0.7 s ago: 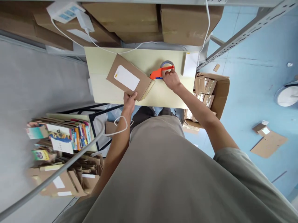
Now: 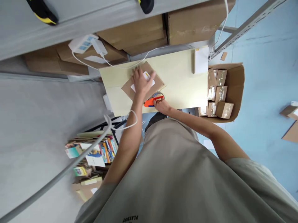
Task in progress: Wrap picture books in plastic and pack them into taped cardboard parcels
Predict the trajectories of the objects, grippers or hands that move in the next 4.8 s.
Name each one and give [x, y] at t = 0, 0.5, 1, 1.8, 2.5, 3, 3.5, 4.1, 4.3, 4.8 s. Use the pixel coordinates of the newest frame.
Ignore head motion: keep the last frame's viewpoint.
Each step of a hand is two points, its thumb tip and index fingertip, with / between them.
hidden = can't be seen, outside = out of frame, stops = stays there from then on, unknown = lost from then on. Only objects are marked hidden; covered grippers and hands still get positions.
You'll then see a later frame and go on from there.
small brown cardboard parcel: [143, 83] [143, 83] [144, 87] [150, 91] [147, 90] [149, 92] [149, 92] [149, 92] [149, 92] [148, 89]
orange and blue tape dispenser: [154, 100] [181, 100] [174, 95] [190, 76] [181, 67] [138, 29] outside outside stops
black and yellow utility knife: [146, 5] [146, 5] [146, 5] [146, 5] [146, 5] [146, 5] outside [171, 60] [167, 50] hidden
left hand: [154, 74]/[144, 66] [163, 78]/[150, 63] [166, 88]/[157, 74] [168, 98]/[168, 85] [167, 98]/[168, 85] [126, 60]/[131, 55] [139, 72]/[132, 54] [157, 90]/[155, 81] [151, 87]/[150, 79] [155, 96]/[157, 90]
right hand: [157, 104]/[155, 102] [179, 105]/[180, 100] [179, 97]/[175, 93] [189, 81]/[193, 76] [180, 75]/[177, 76] [138, 50]/[147, 37] outside [180, 78]/[178, 73] [187, 81]/[184, 79] [170, 70]/[166, 69]

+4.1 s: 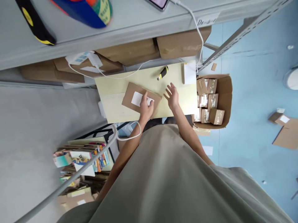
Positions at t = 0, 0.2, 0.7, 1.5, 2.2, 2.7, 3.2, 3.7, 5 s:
black and yellow utility knife: [162, 73] [158, 65] hidden hidden [157, 64] [154, 69] [151, 75] [147, 81] hidden
left hand: [150, 100]/[148, 91] [144, 97]/[143, 89] [147, 106]/[149, 100] [152, 100]/[155, 95] [153, 69]/[154, 65] unknown
right hand: [171, 89]/[170, 84] [178, 91]/[175, 89] [162, 82]/[159, 80] [165, 74]/[162, 73] [158, 66]/[162, 66] unknown

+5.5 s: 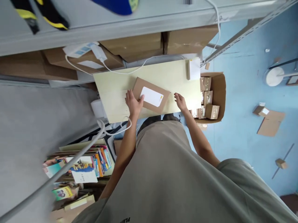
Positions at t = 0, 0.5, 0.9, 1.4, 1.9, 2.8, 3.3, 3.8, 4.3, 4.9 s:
small brown cardboard parcel: [150, 95] [150, 96] [168, 89] [168, 93] [169, 92] [163, 89] stops
white shipping label: [195, 69] [195, 69] [195, 69] [195, 69] [195, 69] [195, 69] [192, 70] [197, 70] [195, 72] [198, 82]
left hand: [145, 97]/[134, 89] [146, 92]/[135, 83] [149, 88]/[148, 95] [161, 91]/[157, 95] [161, 100]/[156, 99] [150, 93]/[146, 79] [181, 88]/[183, 78] [185, 85]/[189, 74] [185, 81]/[187, 72] [186, 84]/[189, 75]
right hand: [175, 92]/[173, 94] [171, 85]/[164, 90] [192, 87]/[186, 84] [175, 89]/[182, 90] [180, 95]/[181, 94] [192, 83]/[191, 75] [189, 68]/[187, 60] [199, 82]/[193, 83] [193, 78]/[187, 79] [199, 91]/[195, 92]

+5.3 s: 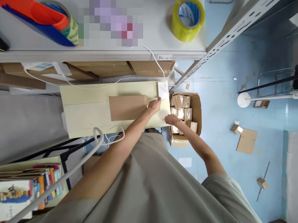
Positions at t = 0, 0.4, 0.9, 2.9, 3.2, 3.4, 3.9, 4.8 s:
white shipping label: [167, 113] [160, 116] [135, 113] [88, 125] [86, 124] [83, 118] [113, 116] [121, 119]
left hand: [158, 107]/[159, 98] [157, 108]/[158, 115] [125, 114]/[130, 115] unknown
right hand: [167, 122]/[165, 122] [162, 105]/[162, 106] [138, 96]/[144, 97] [96, 126]/[111, 126] [96, 123]/[111, 123] [96, 126]/[108, 125] [118, 127]/[120, 128] [126, 122]/[127, 124]

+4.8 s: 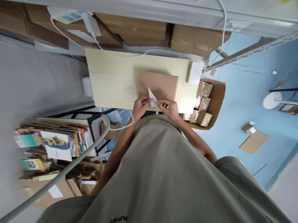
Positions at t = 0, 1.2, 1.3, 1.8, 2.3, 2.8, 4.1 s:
white shipping label: [152, 97] [158, 87] [158, 87] [158, 87] [158, 86] [156, 86] [158, 88]
left hand: [151, 99]/[150, 100] [152, 89]/[151, 92] [152, 89]/[151, 92] [152, 89]/[151, 91] [151, 89]/[152, 91] [150, 88]/[151, 89] [150, 98]/[150, 89]
right hand: [156, 102]/[155, 104] [163, 86]/[164, 89] [163, 86]/[163, 89] [163, 85]/[164, 89] [165, 83]/[166, 87] [153, 85]/[156, 73] [159, 104]/[157, 93]

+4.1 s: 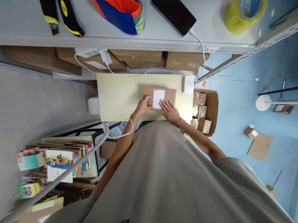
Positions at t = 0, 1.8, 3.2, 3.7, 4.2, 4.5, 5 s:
small brown cardboard parcel: [159, 98] [160, 99] [207, 105] [202, 98] [202, 98] [202, 98] hidden
white shipping label: [159, 98] [160, 98] hidden [208, 97] hidden hidden hidden
left hand: [153, 108]/[152, 100] [152, 114]/[145, 100] [201, 104]/[205, 97] [197, 104]/[196, 101] [198, 123]/[202, 122] [175, 137]/[175, 137] [103, 165]/[106, 161]
right hand: [161, 112]/[158, 103] [168, 114]/[175, 107] unknown

